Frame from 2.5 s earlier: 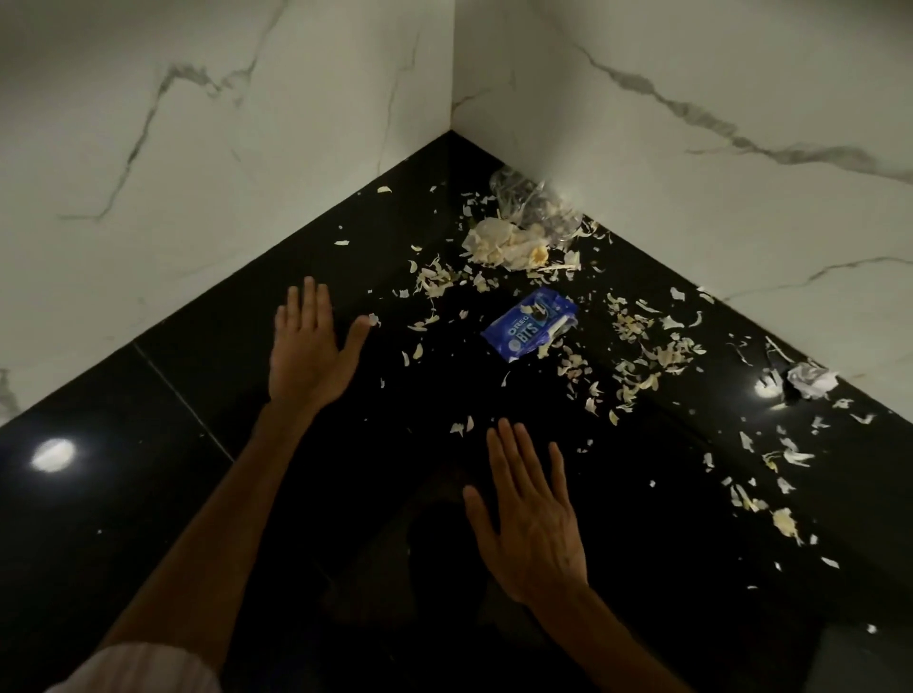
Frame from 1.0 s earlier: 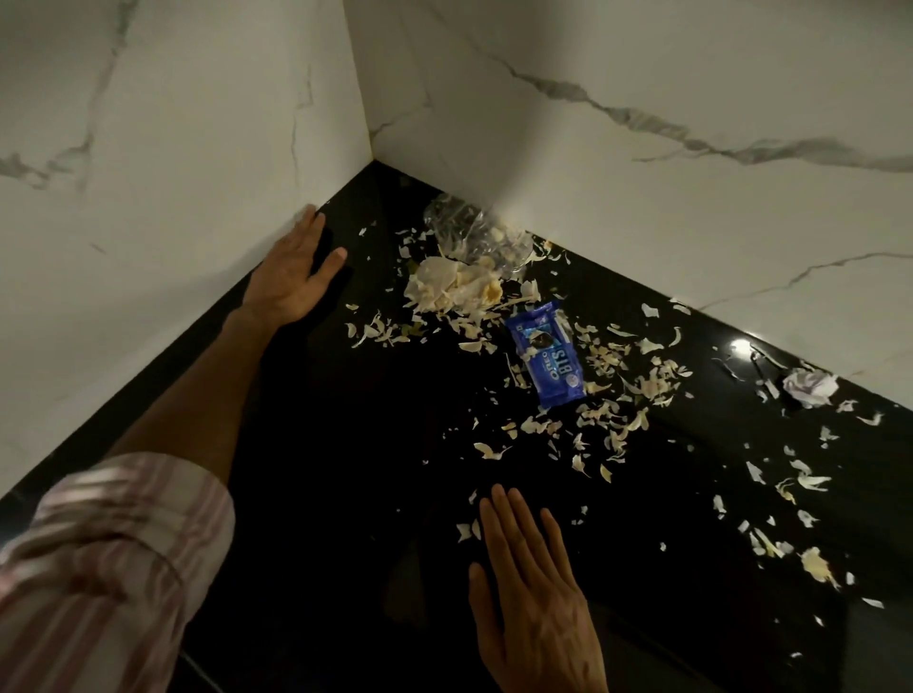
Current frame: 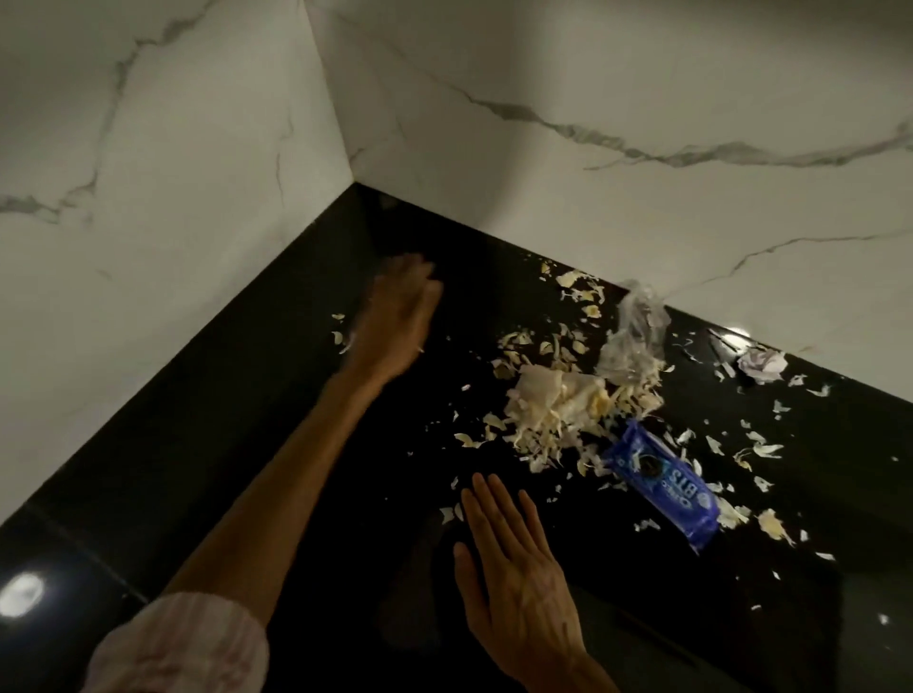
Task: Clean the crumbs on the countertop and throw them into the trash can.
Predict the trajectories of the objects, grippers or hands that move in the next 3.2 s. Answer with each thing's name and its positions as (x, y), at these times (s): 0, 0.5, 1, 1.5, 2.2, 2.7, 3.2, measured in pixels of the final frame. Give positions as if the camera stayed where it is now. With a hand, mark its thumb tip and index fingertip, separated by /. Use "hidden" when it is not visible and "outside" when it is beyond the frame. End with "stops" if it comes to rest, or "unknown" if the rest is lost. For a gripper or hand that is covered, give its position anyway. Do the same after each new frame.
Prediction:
blue Oreo wrapper: (665, 483) (665, 483) (665, 483) (665, 483) (627, 453) (565, 364) (568, 381)
clear plastic wrapper: (635, 336) (635, 336) (612, 331) (594, 402) (560, 457) (568, 381) (575, 437)
stained cream tissue: (556, 399) (556, 399) (556, 399) (556, 399) (594, 455) hidden hidden
pile of crumbs and peels: (549, 421) (550, 426) (549, 411) (528, 432) (562, 408) (539, 354) (539, 354)
left hand: (411, 289)/(404, 271) (418, 303)/(408, 278) (574, 275)/(583, 271) (535, 296)/(539, 291) (563, 421)/(511, 358) (581, 383)/(556, 350) (594, 419)/(567, 376)
right hand: (459, 541)/(466, 485) (872, 398)/(848, 393) (625, 305)/(605, 301) (586, 299)/(569, 300) (670, 435)/(695, 384) (595, 387)/(570, 362) (607, 427)/(578, 393)

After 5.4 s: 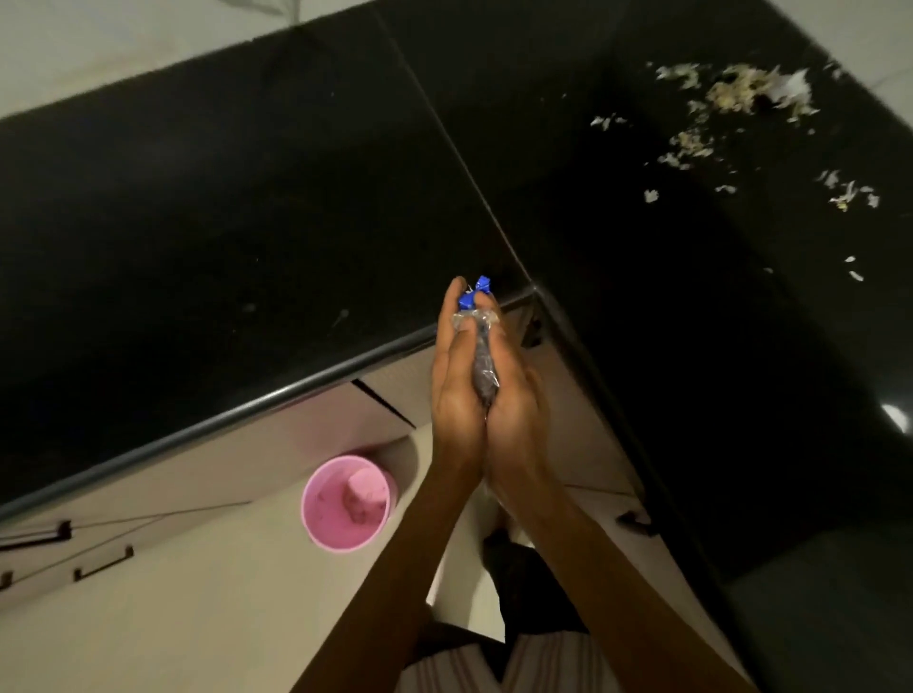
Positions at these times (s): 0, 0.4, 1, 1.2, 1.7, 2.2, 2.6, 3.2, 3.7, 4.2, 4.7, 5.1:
blue Oreo wrapper: (475, 293) (402, 396) (346, 476) (353, 483) (368, 499) (368, 499) (368, 499) (368, 499) (368, 499) (368, 499) hidden hidden
clear plastic wrapper: (482, 354) (406, 434) (348, 494) (349, 492) (353, 496) (353, 496) (353, 496) (353, 496) (353, 496) (353, 496) hidden hidden

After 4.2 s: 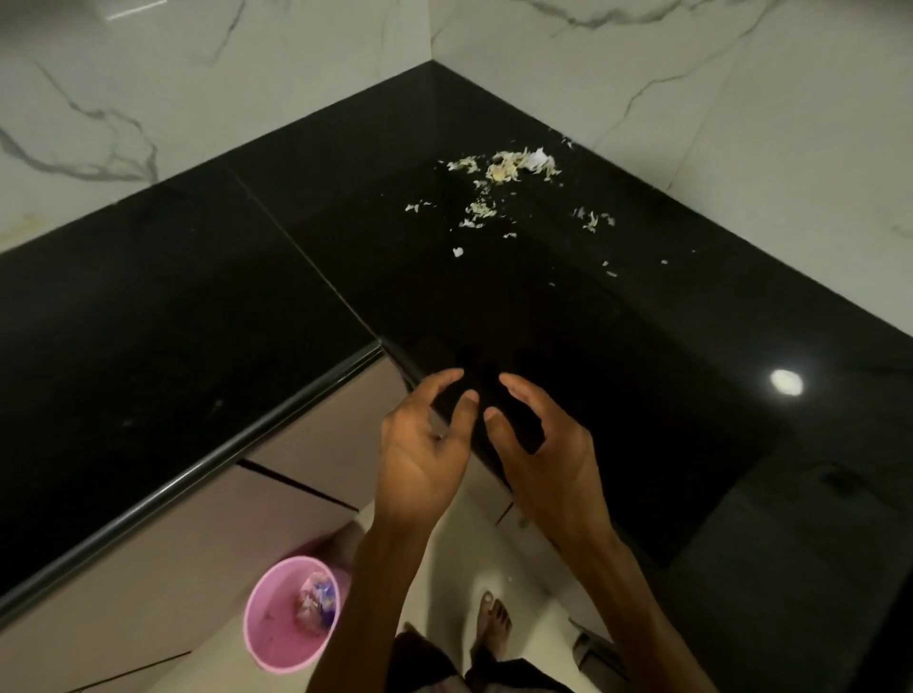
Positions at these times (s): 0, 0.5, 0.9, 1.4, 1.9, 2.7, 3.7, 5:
crumpled white paper ball: (538, 161) (538, 161) (538, 161) (538, 161) (522, 116) (520, 100) stops
pile of crumbs and peels: (499, 174) (499, 174) (499, 174) (502, 182) (506, 188) (499, 216) (504, 251) (521, 249)
left hand: (472, 391)/(467, 363) (450, 323)/(388, 287) (444, 229)/(392, 188) (485, 176)/(464, 147) (498, 164)/(475, 135) (487, 152)/(470, 131) (405, 175)/(388, 168) (500, 206)/(511, 196)
right hand: (492, 409)/(506, 364) (532, 343)/(612, 329) (575, 243)/(651, 244) (566, 148)/(571, 149) (530, 134)/(518, 149) (533, 115)/(522, 122) (695, 230)/(736, 236) (559, 209)/(554, 205)

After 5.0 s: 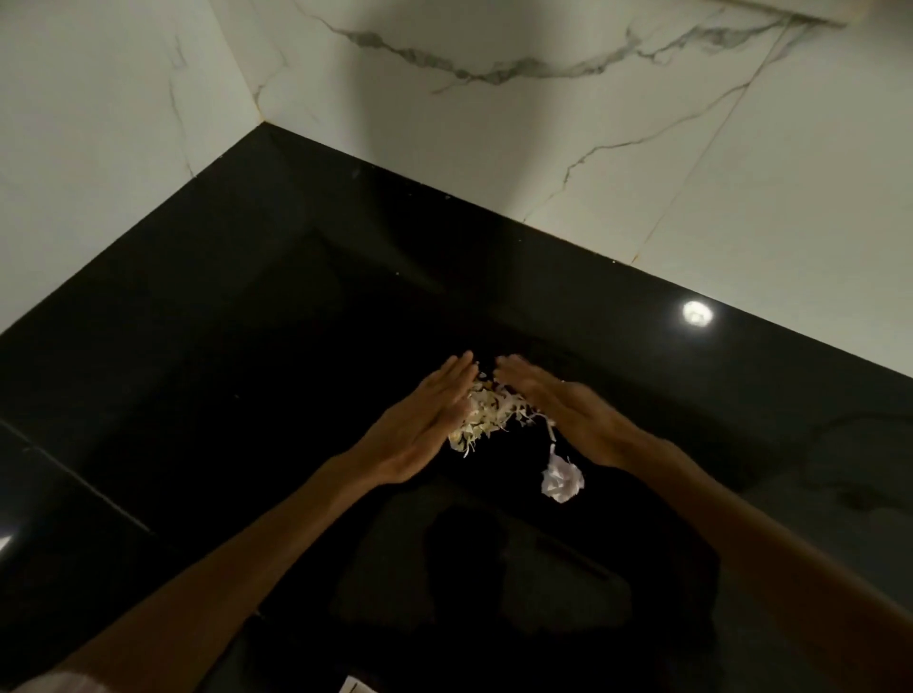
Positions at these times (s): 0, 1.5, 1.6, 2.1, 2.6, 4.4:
pile of crumbs and peels: (488, 410) (434, 414) (431, 418) (463, 394) (499, 434) outside
left hand: (452, 387)/(455, 348) (401, 378)/(411, 352) (405, 376)/(415, 352) (401, 386)/(415, 365) (461, 458)/(498, 437) outside
right hand: (541, 376)/(520, 349) (412, 433)/(417, 383) (426, 428)/(420, 393) (472, 399)/(463, 394) (510, 457)/(487, 450) outside

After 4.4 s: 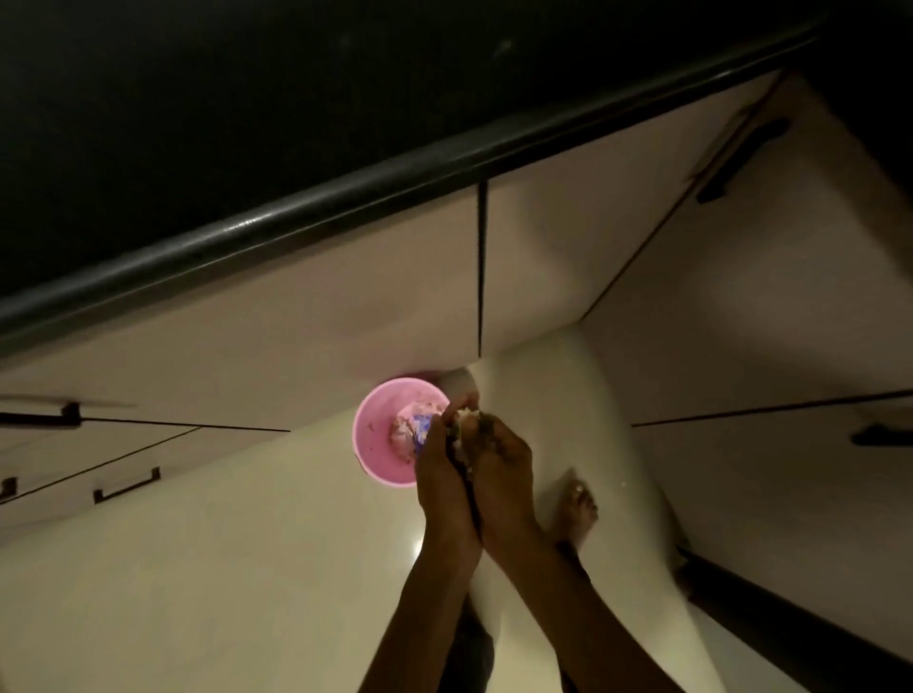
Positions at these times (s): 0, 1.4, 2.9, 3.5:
pile of crumbs and peels: (465, 433) (417, 420) outside outside
left hand: (442, 419)/(454, 403) (410, 423)/(414, 411) outside outside
right hand: (457, 422)/(442, 428) (422, 414)/(426, 406) outside outside

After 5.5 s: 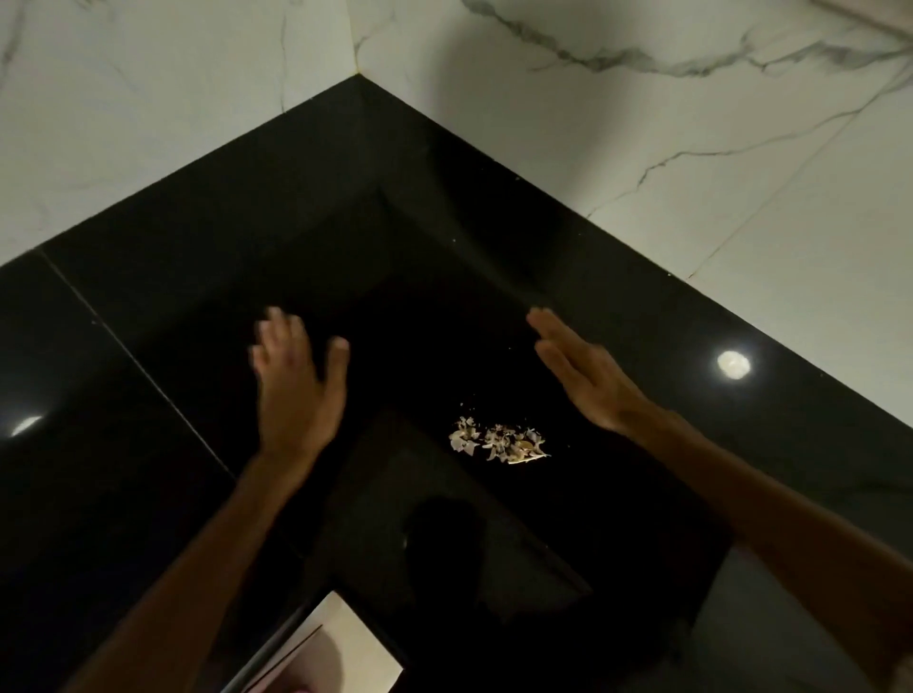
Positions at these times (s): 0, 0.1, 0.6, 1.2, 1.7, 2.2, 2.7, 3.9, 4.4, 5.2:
pile of crumbs and peels: (498, 442) (498, 442) (498, 442) (502, 451) (535, 566) (532, 543) (536, 553) (409, 645) hidden hidden
left hand: (351, 352)/(307, 323) (317, 331)/(261, 310) (398, 356)/(358, 313) (475, 407)/(459, 365) (545, 590)/(523, 515) (496, 520)/(474, 468) (387, 691)/(387, 618) (368, 681)/(382, 621) outside/(383, 651) outside/(385, 645)
right hand: (540, 345)/(527, 315) (508, 323)/(512, 286) (453, 303)/(447, 270) (522, 406)/(508, 373) (564, 559)/(526, 522) (508, 492)/(481, 463) (611, 518)/(592, 469) (560, 630)/(573, 534) outside/(387, 678) outside

